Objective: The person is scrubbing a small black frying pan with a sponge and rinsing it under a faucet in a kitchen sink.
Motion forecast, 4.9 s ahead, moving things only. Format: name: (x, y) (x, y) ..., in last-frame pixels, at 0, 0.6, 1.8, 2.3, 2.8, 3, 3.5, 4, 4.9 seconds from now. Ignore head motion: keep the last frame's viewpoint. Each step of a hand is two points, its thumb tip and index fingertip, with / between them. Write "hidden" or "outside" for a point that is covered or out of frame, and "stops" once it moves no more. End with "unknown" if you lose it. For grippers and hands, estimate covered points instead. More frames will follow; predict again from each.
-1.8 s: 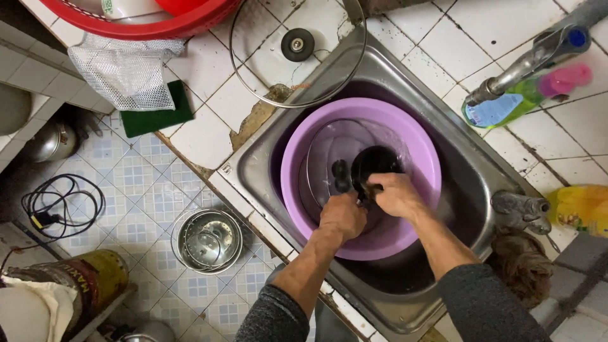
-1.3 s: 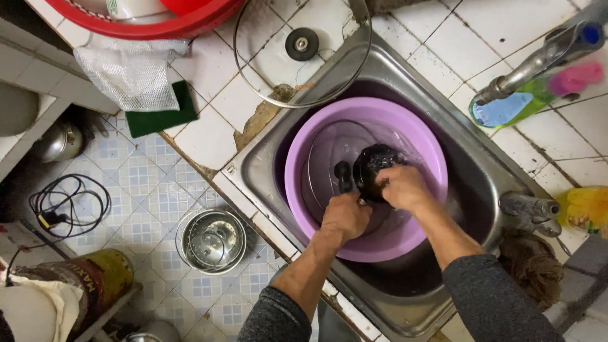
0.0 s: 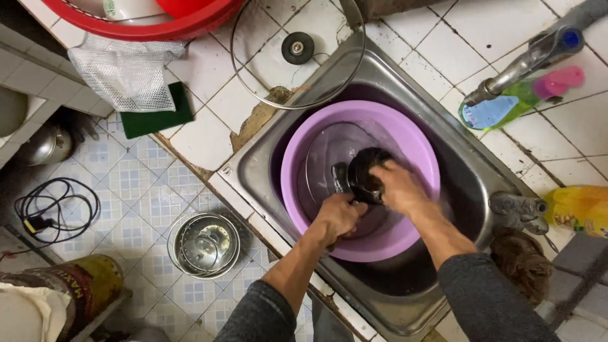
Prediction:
small black frying pan: (371, 174) (382, 151) (369, 169) (381, 182) (361, 168) (347, 154) (355, 160) (369, 167) (343, 166)
olive-brown scouring sponge: (378, 174) (369, 157) (410, 154) (421, 165) (405, 154) (385, 167) (410, 166) (386, 143) (361, 170)
left hand: (367, 205)/(357, 203) (362, 222)/(358, 204) (358, 233)/(348, 220) (347, 238)/(340, 223) (332, 218)/(332, 223) (327, 211)/(328, 210) (321, 220)/(316, 191) (330, 235)/(329, 221) (337, 215)/(331, 221)
right hand: (383, 198)/(374, 177) (366, 163)/(376, 150) (406, 149)/(425, 142) (416, 151)/(415, 148) (400, 156)/(398, 144) (363, 189)/(374, 178) (418, 166)/(427, 168) (390, 149)/(393, 129) (363, 180)/(369, 166)

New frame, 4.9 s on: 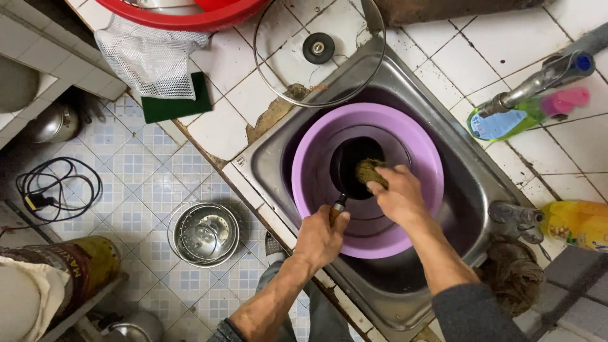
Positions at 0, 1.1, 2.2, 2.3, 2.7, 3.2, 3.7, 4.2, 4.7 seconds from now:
small black frying pan: (355, 167) (352, 159) (371, 155) (371, 155) (372, 155) (374, 157) (379, 163) (387, 164) (397, 153)
olive-brown scouring sponge: (371, 173) (398, 167) (373, 191) (388, 188) (380, 199) (372, 200) (385, 169) (381, 176) (406, 201)
left hand: (347, 214)/(339, 221) (346, 205)/(332, 201) (344, 165)/(363, 185) (349, 174)/(360, 189) (350, 180)/(359, 194) (369, 193)/(365, 200) (374, 210)/(364, 210) (374, 218)/(365, 219) (350, 214)/(345, 185)
right hand: (372, 183)/(378, 169) (387, 202)/(392, 181) (387, 186)/(391, 184) (398, 188)/(405, 178) (376, 199)/(378, 190) (370, 212)/(372, 200) (384, 175)/(388, 163) (381, 186)/(379, 172) (406, 200)/(414, 189)

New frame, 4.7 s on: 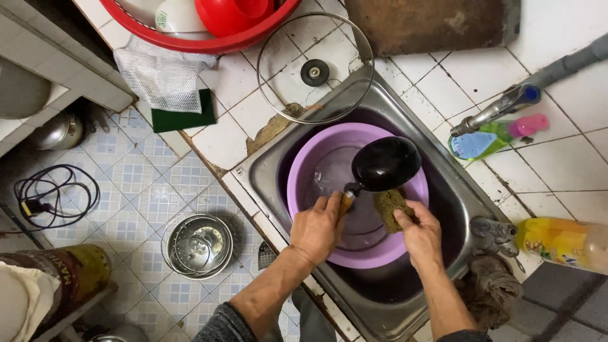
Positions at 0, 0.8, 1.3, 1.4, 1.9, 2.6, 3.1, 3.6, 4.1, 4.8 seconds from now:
small black frying pan: (385, 165) (392, 166) (417, 160) (418, 159) (393, 169) (391, 185) (410, 176) (450, 185) (442, 201) (439, 192)
olive-brown scouring sponge: (392, 209) (394, 228) stops
left hand: (341, 220)/(337, 193) (369, 233)/(371, 218) (383, 227)/(383, 216) (383, 227)/(381, 218) (358, 236)/(357, 217) (356, 242)/(352, 239) (375, 218)/(360, 203) (418, 196)/(419, 186) (414, 159)/(412, 166) (412, 188)/(391, 137)
right hand: (394, 211)/(401, 201) (483, 106)/(523, 88) (504, 130)/(526, 85) (511, 138)/(529, 81) (424, 166)/(432, 188) (407, 188)/(412, 186) (431, 184)/(437, 175) (466, 213)/(495, 193) (480, 219)/(487, 200) (471, 211)/(478, 191)

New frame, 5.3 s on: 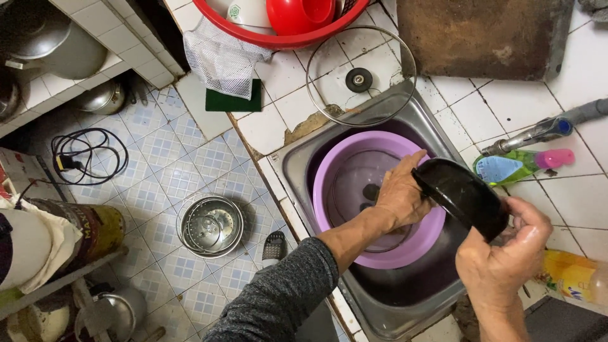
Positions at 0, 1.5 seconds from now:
small black frying pan: (460, 198) (280, 126)
left hand: (439, 203)/(443, 175) (273, 163)/(272, 167)
right hand: (488, 222)/(512, 205) (378, 252)/(386, 241)

